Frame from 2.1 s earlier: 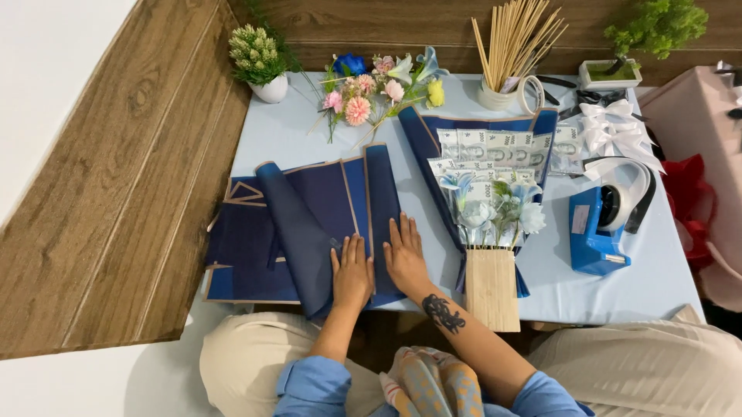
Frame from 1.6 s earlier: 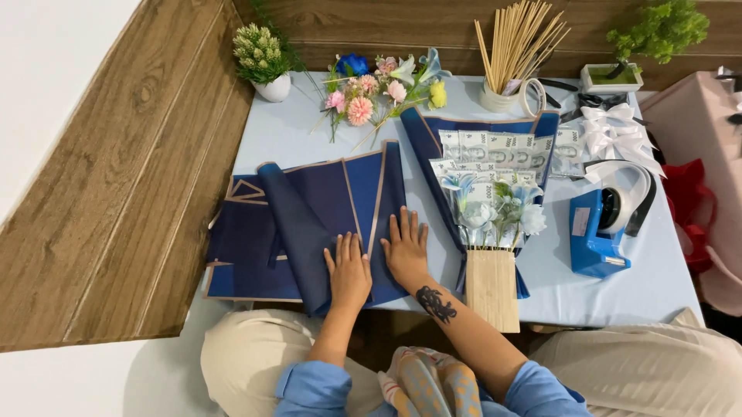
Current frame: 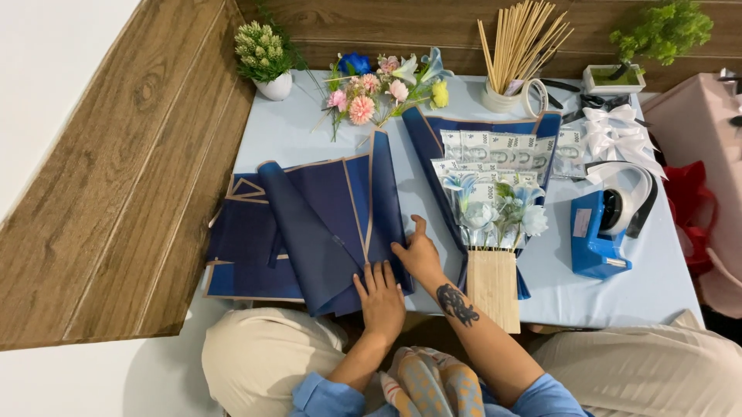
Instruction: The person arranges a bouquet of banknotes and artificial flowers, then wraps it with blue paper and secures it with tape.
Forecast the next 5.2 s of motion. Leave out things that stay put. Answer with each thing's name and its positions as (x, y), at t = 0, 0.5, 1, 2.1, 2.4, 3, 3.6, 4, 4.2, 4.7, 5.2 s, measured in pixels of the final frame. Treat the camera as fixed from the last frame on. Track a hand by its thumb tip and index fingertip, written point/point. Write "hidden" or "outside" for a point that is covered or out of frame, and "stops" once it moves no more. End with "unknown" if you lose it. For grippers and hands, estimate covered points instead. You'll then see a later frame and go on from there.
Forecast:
folded blue wrapping paper sheet: (381, 212) (395, 212) (395, 212) (396, 216) (396, 217) (397, 216) (399, 218) (398, 217) (398, 218) stops
left hand: (397, 285)/(387, 264) (417, 284)/(408, 259) (417, 288)/(403, 262) (360, 255)/(336, 241) (364, 266)/(340, 250) (335, 226)/(312, 214) (333, 228)/(323, 217) (380, 239)/(338, 229) (378, 237)/(334, 227) (352, 236)/(322, 224) (340, 235)/(316, 224)
right hand: (391, 248)/(412, 218) (413, 245)/(413, 223) (412, 247)/(403, 231) (424, 274)/(412, 266) (423, 274)/(412, 267) (422, 273)/(413, 267) (409, 267)/(401, 252) (411, 269)/(396, 258) (411, 272)/(396, 265) (384, 236)/(397, 205) (378, 238)/(389, 207)

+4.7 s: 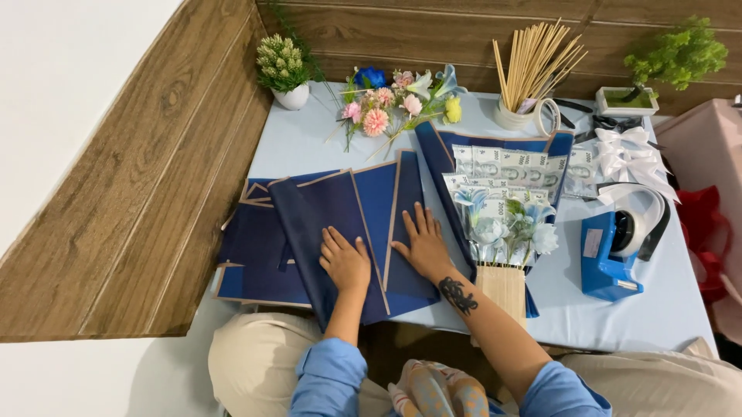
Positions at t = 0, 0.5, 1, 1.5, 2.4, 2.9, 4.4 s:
left hand: (358, 242)/(330, 229) (347, 241)/(324, 229) (346, 242)/(325, 228) (371, 247)/(334, 236) (373, 246)/(339, 233) (379, 247)/(339, 233) (381, 247)/(336, 232)
right hand: (390, 243)/(404, 214) (384, 245)/(397, 216) (383, 245)/(395, 216) (382, 246)/(394, 215) (387, 240)/(389, 218) (391, 237)/(391, 216) (635, 301)/(628, 300)

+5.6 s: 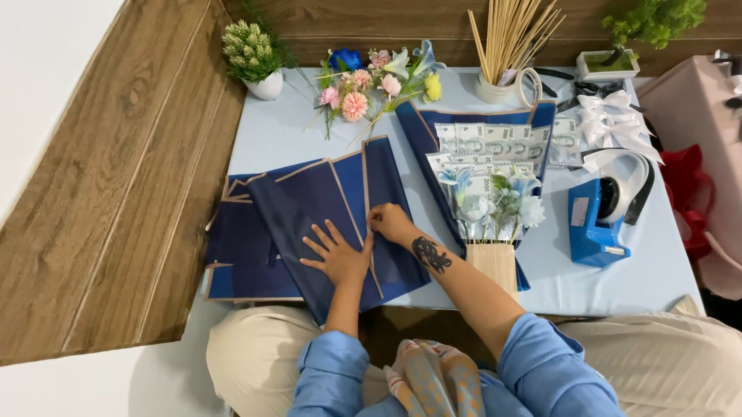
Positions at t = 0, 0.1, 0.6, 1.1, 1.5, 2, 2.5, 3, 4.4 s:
bouquet of banknotes and blue flowers: (487, 198) (487, 198) (487, 198) (487, 198) (486, 199) (507, 185) (404, 175) (453, 191) (474, 194)
folded navy wrapping paper sheet: (310, 233) (309, 233) (309, 235) (316, 234) (316, 234) (318, 237) (336, 232) (396, 239) (410, 205)
left hand: (372, 234)/(327, 224) (369, 236)/(326, 225) (371, 239)/(326, 226) (329, 265)/(305, 255) (472, 285)/(449, 265) (309, 267)/(272, 266) (350, 264)/(332, 238) (391, 246)/(421, 243) (462, 261)/(455, 263)
right hand: (370, 224)/(369, 223) (369, 224)/(367, 224) (363, 226)/(371, 212) (513, 263)/(534, 255) (500, 260)/(510, 259) (503, 266)/(517, 251) (421, 248)/(417, 237) (472, 254)/(472, 244) (490, 254)/(493, 254)

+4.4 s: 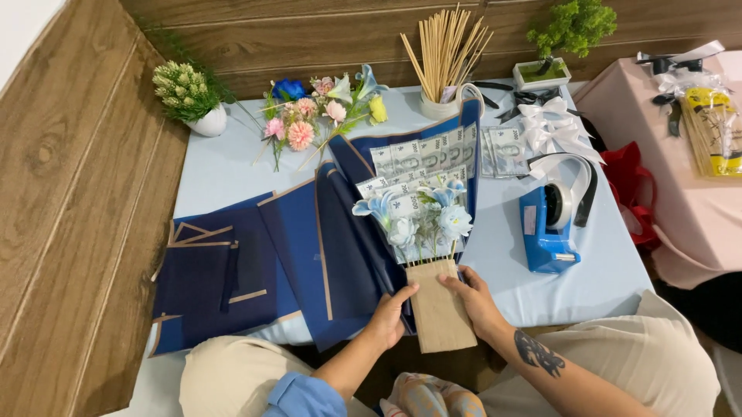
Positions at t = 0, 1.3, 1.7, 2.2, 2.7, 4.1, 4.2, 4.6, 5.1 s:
bouquet of banknotes and blue flowers: (420, 215) (415, 176) (396, 192) (400, 187) (402, 189) (421, 216) stops
folded navy wrapping paper sheet: (362, 232) (315, 202) (307, 205) (309, 201) (305, 195) (357, 217) stops
left hand: (418, 284)/(414, 285) (341, 239)/(372, 233) (325, 225)/(360, 221) (336, 228)/(376, 225) (340, 226)/(383, 224) (424, 267)/(420, 271) (424, 267)/(420, 269) (421, 272)/(417, 272) (430, 273)/(423, 274)
right hand: (441, 275)/(447, 273) (436, 280)/(447, 259) (432, 291)/(441, 277) (431, 286)/(437, 265) (433, 290)/(442, 262) (445, 279)/(452, 266) (444, 281)/(451, 268) (444, 289)/(451, 275) (441, 276)/(440, 269)

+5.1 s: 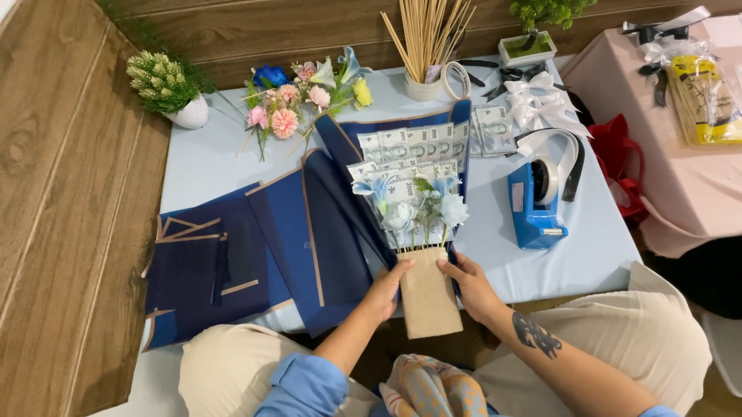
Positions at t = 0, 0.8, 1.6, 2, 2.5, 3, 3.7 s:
bouquet of banknotes and blue flowers: (413, 203) (416, 197) (415, 196) (418, 195) (416, 197) (422, 196) (430, 208)
left hand: (422, 257)/(415, 259) (404, 255)/(388, 252) (397, 263)/(381, 248) (406, 260)/(383, 248) (402, 256)/(385, 251) (412, 262)/(405, 261) (376, 221)/(370, 217)
right hand: (433, 260)/(432, 253) (442, 271)/(448, 252) (437, 274)/(440, 253) (443, 271)/(449, 251) (440, 275)/(459, 252) (442, 257)/(455, 252) (459, 260)/(469, 249)

